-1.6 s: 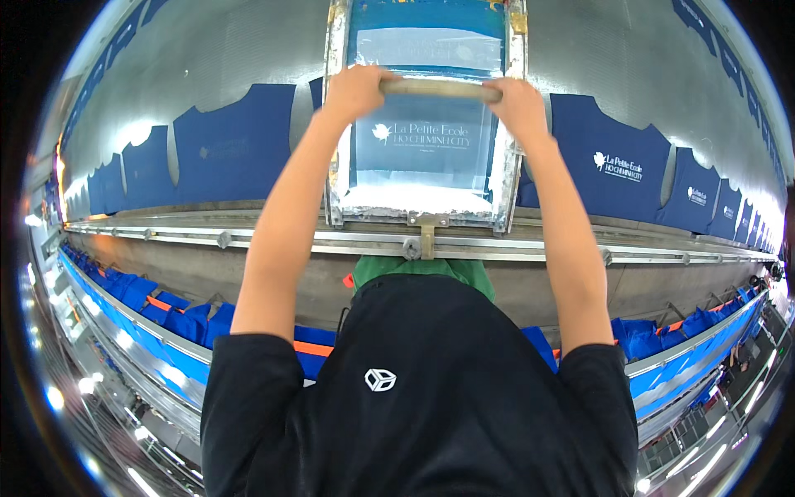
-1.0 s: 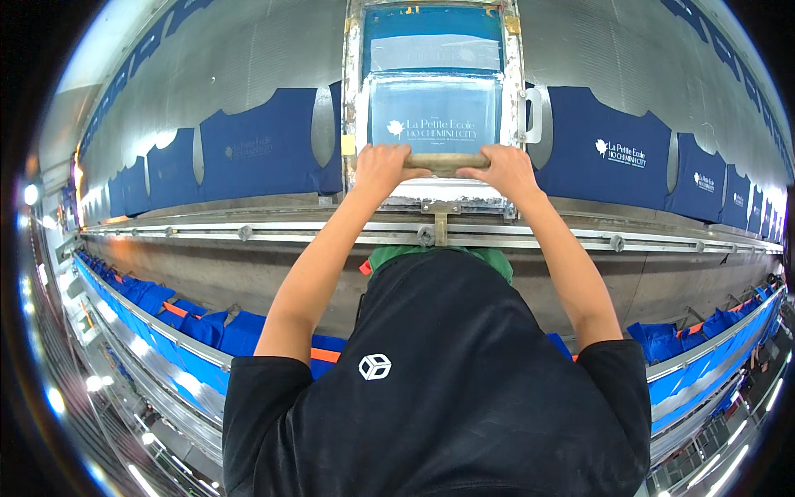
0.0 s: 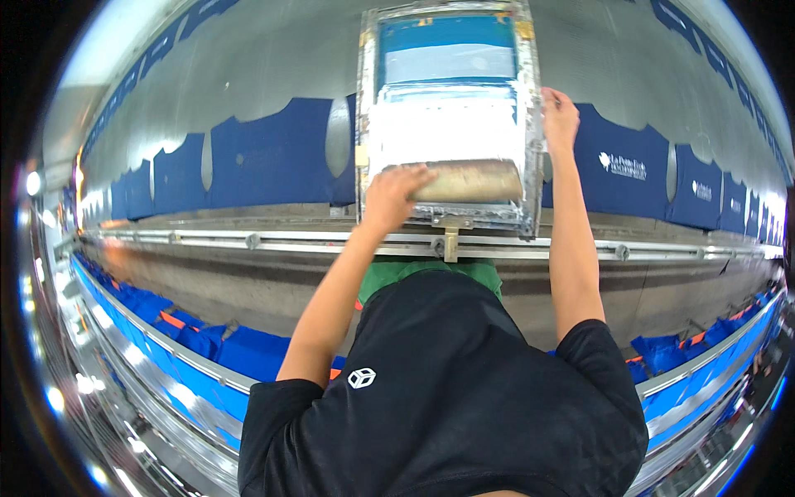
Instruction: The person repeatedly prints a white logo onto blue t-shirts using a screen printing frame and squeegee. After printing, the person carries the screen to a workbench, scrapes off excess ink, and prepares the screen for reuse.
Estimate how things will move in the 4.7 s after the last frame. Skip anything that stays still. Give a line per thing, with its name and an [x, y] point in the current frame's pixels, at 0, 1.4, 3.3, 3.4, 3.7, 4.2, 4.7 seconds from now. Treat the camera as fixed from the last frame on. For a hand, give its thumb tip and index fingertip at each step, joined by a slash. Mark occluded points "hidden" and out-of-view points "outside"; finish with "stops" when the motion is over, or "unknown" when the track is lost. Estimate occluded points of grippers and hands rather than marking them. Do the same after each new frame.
metal screen printing frame with blue mesh: [447, 114] [268, 131] [268, 131] [268, 131] [268, 131] [280, 135] [223, 142]
wooden squeegee: [455, 181] [269, 130] [269, 181] [272, 177] [257, 163] [271, 134] [218, 210]
left hand: [411, 199]/[435, 174] [239, 144]/[254, 127] [256, 195]/[250, 184] [261, 189]/[252, 178] [249, 165]/[243, 155] [239, 153]/[247, 134] [201, 227]/[203, 206]
right hand: [546, 91]/[547, 93] [298, 128]/[295, 116] [279, 193]/[301, 179] [277, 186]/[304, 173] [268, 142]/[292, 134] [326, 102]/[329, 101] [257, 111]/[266, 108]

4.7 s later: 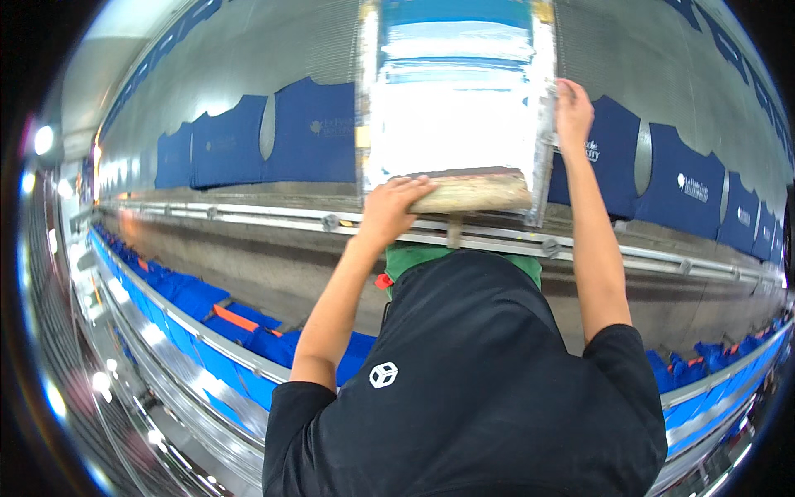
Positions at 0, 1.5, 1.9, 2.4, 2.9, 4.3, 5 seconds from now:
metal screen printing frame with blue mesh: [455, 97] [381, 103] [381, 103] [382, 99] [370, 102] [363, 100] [363, 100]
wooden squeegee: [462, 193] [359, 191] [354, 186] [350, 179] [348, 172] [364, 97] [370, 92]
left hand: [413, 213]/[433, 182] [314, 201]/[331, 178] [311, 199]/[327, 177] [307, 197]/[322, 176] [305, 195]/[317, 170] [320, 110]/[336, 101] [325, 99]/[341, 89]
right hand: [560, 82]/[560, 81] [518, 174]/[550, 163] [530, 178]/[550, 171] [433, 105]/[452, 92] [442, 87]/[444, 83] [408, 99]/[407, 87] [416, 93]/[409, 80]

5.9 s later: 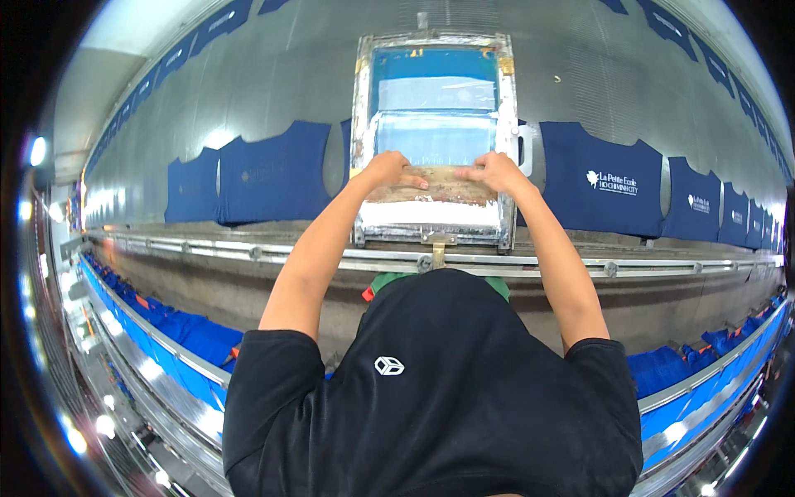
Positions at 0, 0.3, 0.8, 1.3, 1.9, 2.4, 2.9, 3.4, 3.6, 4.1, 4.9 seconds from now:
metal screen printing frame with blue mesh: [436, 134] [436, 134] [429, 135] [282, 142] stops
wooden squeegee: [436, 185] [450, 116] [435, 225] [280, 216] [275, 145] [271, 203] [274, 156] [272, 176] [276, 142] [269, 217] [273, 135]
left hand: [426, 186]/[401, 174] [430, 129]/[404, 115] [398, 245]/[418, 216] [252, 234]/[260, 212] [242, 155]/[256, 144] [247, 212]/[258, 196] [245, 168]/[258, 153] [244, 183]/[256, 171] [247, 152]/[260, 140] [246, 221]/[252, 208] [256, 149]/[253, 136]
right hand: [458, 174]/[478, 170] [526, 125]/[530, 120] [526, 113]/[524, 113] [343, 122]/[348, 123] [291, 126]/[303, 111] [305, 205]/[297, 191] [306, 156]/[302, 147] [305, 177]/[298, 164] [304, 141]/[301, 130] [296, 221]/[297, 207] [335, 128]/[343, 125]

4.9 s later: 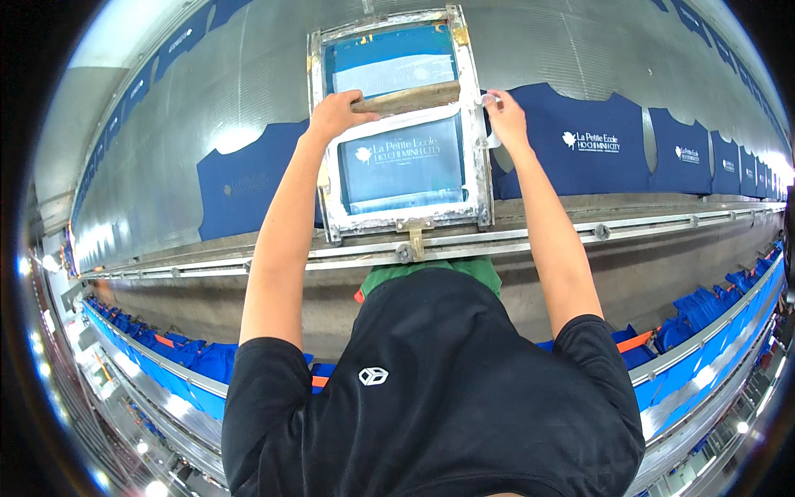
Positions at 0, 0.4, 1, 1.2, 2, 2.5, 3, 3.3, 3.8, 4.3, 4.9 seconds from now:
metal screen printing frame with blue mesh: [397, 124] [394, 121] [248, 155] [246, 157] [244, 155] [244, 157] [237, 157] [233, 157] [282, 143] [246, 168] [261, 151]
wooden squeegee: [402, 101] [412, 198] [263, 226] [253, 212] [249, 199] [247, 224] [247, 229] [248, 222] [288, 231] [253, 220] [257, 182]
left hand: [379, 118]/[363, 103] [366, 218]/[388, 194] [237, 247]/[244, 225] [228, 227]/[235, 209] [229, 211]/[238, 194] [217, 236]/[226, 217] [224, 252]/[227, 230] [224, 244]/[225, 223] [276, 239]/[272, 213] [239, 242]/[236, 218] [236, 216]/[235, 195]
right hand: [486, 99]/[488, 97] [492, 81]/[493, 79] [316, 122]/[322, 120] [315, 120]/[322, 118] [266, 202]/[263, 182] [319, 120]/[324, 114] [313, 117]/[317, 116] [313, 112]/[318, 109] [433, 103]/[434, 101] [366, 111]/[371, 108] [322, 127]/[327, 125]

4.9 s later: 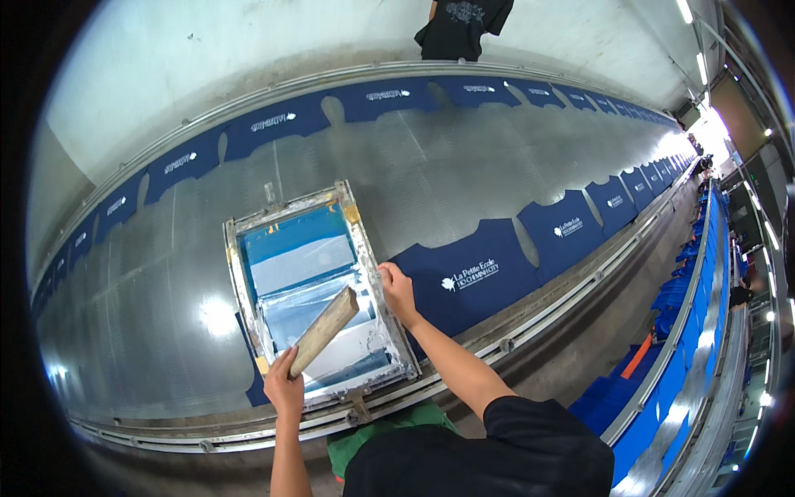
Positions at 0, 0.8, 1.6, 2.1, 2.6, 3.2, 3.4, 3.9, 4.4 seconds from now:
wooden squeegee: [319, 333] [318, 292] [320, 280] [351, 371] [323, 289] [316, 275] [342, 342] [343, 344] [321, 285]
left hand: [295, 375]/[294, 349] [279, 319]/[284, 302] [273, 292]/[285, 279] [317, 390]/[327, 369] [283, 307]/[293, 293] [280, 291]/[290, 279] [306, 356]/[316, 340] [336, 359]/[313, 354] [304, 304]/[283, 300]
right hand: [383, 268]/[382, 268] [388, 259]/[384, 256] [358, 255]/[354, 242] [397, 359]/[374, 348] [363, 284]/[352, 272] [356, 265]/[344, 259] [386, 331]/[368, 322] [355, 347]/[376, 331] [407, 246]/[408, 247]

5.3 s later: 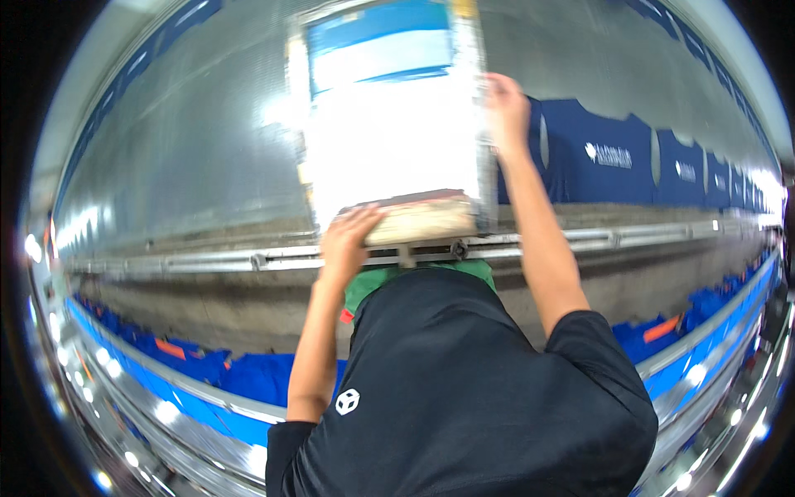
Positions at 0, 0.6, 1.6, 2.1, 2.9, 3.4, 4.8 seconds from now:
metal screen printing frame with blue mesh: [389, 118] [263, 135] [259, 145] [252, 155] [131, 160] [167, 158] [204, 136]
wooden squeegee: [414, 221] [256, 228] [224, 227] [187, 224] [133, 233] [192, 240] [172, 180]
left hand: [359, 241]/[381, 212] [222, 238]/[235, 220] [212, 254]/[211, 234] [214, 255]/[205, 243] [123, 250]/[143, 224] [184, 255]/[191, 226] [159, 190]/[180, 171]
right hand: [489, 82]/[484, 79] [304, 118]/[305, 113] [299, 114]/[310, 103] [294, 97]/[296, 90] [188, 57]/[201, 31] [193, 42]/[185, 37] [277, 79]/[288, 51]

